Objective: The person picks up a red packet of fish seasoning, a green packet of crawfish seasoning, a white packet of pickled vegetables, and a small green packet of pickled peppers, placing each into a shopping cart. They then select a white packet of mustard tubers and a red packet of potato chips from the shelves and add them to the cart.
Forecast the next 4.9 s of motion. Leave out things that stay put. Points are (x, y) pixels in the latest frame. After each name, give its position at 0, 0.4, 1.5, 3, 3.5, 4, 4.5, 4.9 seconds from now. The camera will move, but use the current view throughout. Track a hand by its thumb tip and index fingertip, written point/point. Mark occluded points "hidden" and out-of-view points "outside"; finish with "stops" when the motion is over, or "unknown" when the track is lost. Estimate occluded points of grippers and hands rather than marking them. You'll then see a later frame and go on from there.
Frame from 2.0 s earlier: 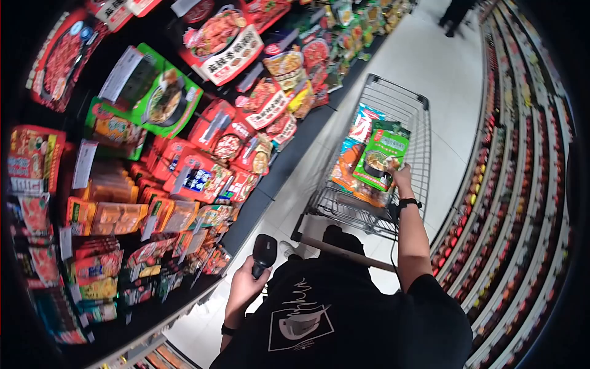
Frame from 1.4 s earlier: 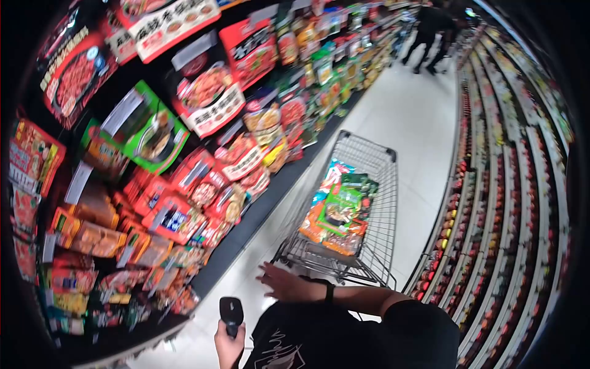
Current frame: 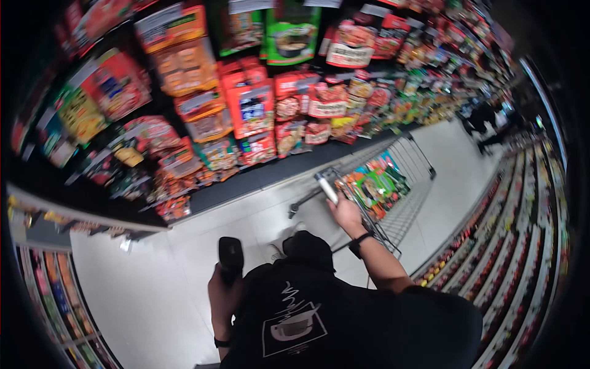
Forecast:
metal shopping cart: (378, 192) (387, 190) (383, 193) (385, 184) stops
black handheld barcode scanner: (230, 257) (250, 247) (268, 243) (240, 223) (245, 171) (238, 168) (229, 152) (206, 145)
left hand: (239, 274)/(231, 266) (257, 261)/(250, 252) (272, 263)/(261, 247) (245, 242)/(236, 234) (250, 185)/(240, 179) (246, 180)/(233, 174) (233, 165)/(224, 158) (209, 158)/(202, 148)
right hand: (329, 200)/(338, 199) (336, 195)/(343, 196) (335, 202)/(341, 202) (343, 195)/(355, 192) (291, 122)/(294, 117) (266, 110)/(271, 107) (267, 104)/(274, 100) (265, 105)/(275, 99)

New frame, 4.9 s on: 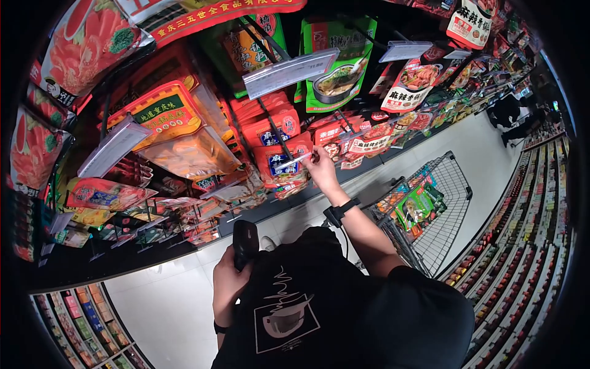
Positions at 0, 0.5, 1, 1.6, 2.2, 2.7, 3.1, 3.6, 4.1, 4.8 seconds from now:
black handheld barcode scanner: (244, 242) (238, 249) (240, 252) (242, 254) (241, 253) (244, 254) (242, 254) (241, 251) (236, 255) (296, 272)
red fish seasoning packet with blue label: (284, 161) (284, 161) (284, 158) (282, 160) (283, 160) (283, 160) (287, 167) (302, 189) (347, 212) (418, 306)
right hand: (301, 160)/(312, 148) (298, 163)/(303, 150) (287, 137)/(293, 131) (294, 153)/(303, 142) (294, 156)/(309, 142) (291, 165)/(294, 160) (297, 168)/(296, 164) (313, 184)/(312, 183) (353, 217)/(354, 213) (423, 321)/(424, 316)

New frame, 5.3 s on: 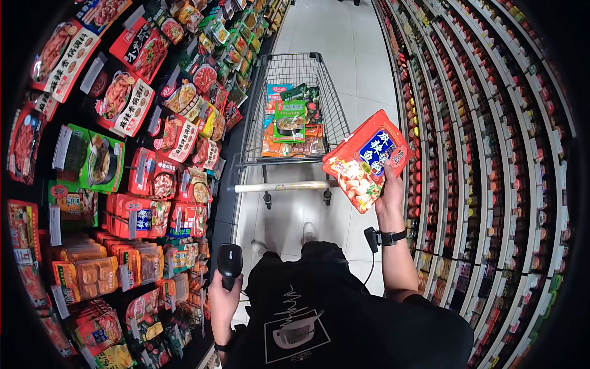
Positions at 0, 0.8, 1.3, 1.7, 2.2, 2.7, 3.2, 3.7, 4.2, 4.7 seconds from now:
metal shopping cart: (290, 122) (290, 122) (290, 122) (290, 122) (290, 122) (279, 113) (272, 118) (270, 101) (286, 68) (280, 56)
black handheld barcode scanner: (230, 263) (207, 230) (195, 223) (198, 208) (213, 195) (209, 195) (203, 223) (205, 217) (222, 159) (222, 141)
red fish seasoning packet with blue label: (369, 160) (330, 102) (311, 101) (288, 110) (279, 68) stops
left hand: (240, 275)/(230, 272) (215, 242)/(207, 236) (205, 232)/(198, 229) (211, 214)/(202, 214) (225, 206)/(215, 202) (219, 200)/(211, 195) (212, 233)/(208, 230) (215, 228)/(209, 224) (233, 167)/(226, 164) (233, 146)/(225, 146)
right hand: (388, 161)/(383, 159) (339, 102)/(338, 100) (314, 92)/(320, 93) (289, 97)/(298, 100) (293, 126)/(296, 124) (305, 181)/(305, 175) (280, 185)/(287, 179) (276, 154)/(284, 150) (279, 121)/(285, 121) (279, 103)/(284, 99)

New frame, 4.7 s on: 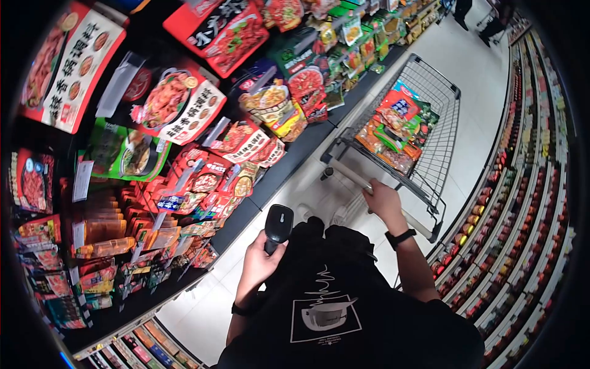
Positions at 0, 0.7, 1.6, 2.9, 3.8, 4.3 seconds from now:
black handheld barcode scanner: (277, 226) (231, 213) (228, 248) (219, 245) (207, 250) (205, 250)
red seasoning packet with woman's portrait: (201, 175) (201, 175) (200, 173) (199, 176) (202, 165) (211, 163)
left hand: (285, 242)/(278, 234) (236, 229)/(229, 222) (241, 257)/(231, 255) (228, 254)/(222, 252) (217, 261)/(208, 256) (215, 262)/(206, 255)
right hand: (364, 191)/(373, 187) (349, 175)/(361, 172) (200, 167)/(210, 155) (206, 170)/(205, 169) (212, 162)/(212, 154) (213, 160)/(212, 152)

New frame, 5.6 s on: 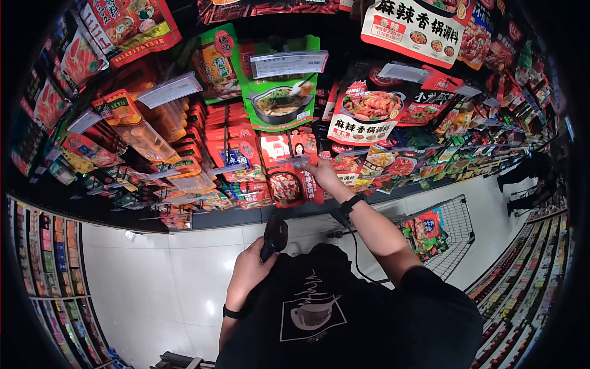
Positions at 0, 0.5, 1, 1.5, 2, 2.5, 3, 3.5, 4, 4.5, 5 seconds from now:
metal shopping cart: (435, 238) (435, 238) (435, 238) (435, 238) (435, 238) (435, 238) (435, 238) (433, 244) (429, 248) (433, 245) (441, 241)
black handheld barcode scanner: (275, 237) (277, 236) (312, 238) (363, 241) (386, 241) (391, 245) (389, 246) (358, 259) (337, 262) (344, 265) (355, 261)
red seasoning packet with woman's portrait: (291, 169) (297, 191) (390, 218) (482, 273) (464, 255) (454, 249) (464, 239) stops
left hand: (276, 254)/(269, 243) (278, 255)/(271, 242) (309, 254)/(306, 241) (358, 253)/(358, 239) (384, 254)/(382, 242) (389, 257)/(390, 247) (387, 261)/(385, 249) (352, 275)/(352, 258) (333, 277)/(329, 267) (337, 282)/(338, 267) (350, 276)/(347, 264)
right hand: (302, 165)/(300, 162) (306, 186)/(305, 183) (384, 224)/(383, 220) (472, 285)/(473, 283) (451, 259)/(451, 259) (440, 255)/(441, 262) (421, 266)/(423, 265) (395, 278)/(402, 273) (392, 265)/(397, 270) (403, 263)/(405, 263) (417, 256)/(420, 256)

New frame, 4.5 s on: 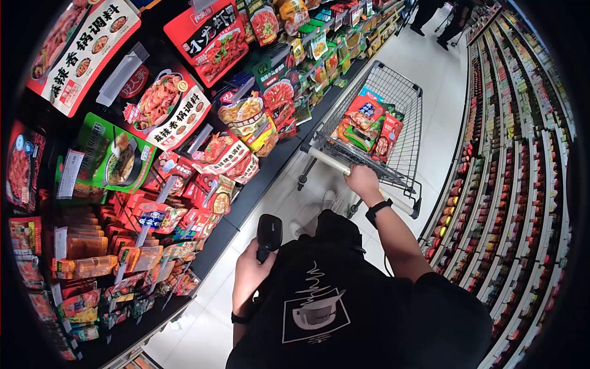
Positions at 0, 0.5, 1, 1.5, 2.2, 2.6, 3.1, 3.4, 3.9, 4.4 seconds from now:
metal shopping cart: (373, 132) (379, 122) (385, 108) (388, 98) (391, 92) (390, 98) (391, 96) (391, 99) (391, 108) (387, 110)
black handheld barcode scanner: (268, 234) (275, 223) (284, 198) (318, 154) (291, 168) (274, 170) (285, 161) (313, 145) (330, 136) (325, 139)
left hand: (273, 253)/(266, 240) (280, 239)/(270, 231) (291, 215)/(280, 204) (328, 169)/(314, 161) (303, 181)/(290, 174) (282, 185)/(272, 176) (292, 175)/(284, 169) (319, 158)/(310, 152) (335, 150)/(327, 141) (333, 152)/(322, 144)
right hand: (347, 175)/(352, 173) (358, 157)/(363, 155) (364, 135)/(370, 133) (371, 125)/(376, 121) (358, 109)/(360, 109) (351, 108)/(354, 100) (370, 124)/(376, 128) (363, 131)/(370, 135) (356, 145)/(360, 145) (355, 153)/(359, 150)

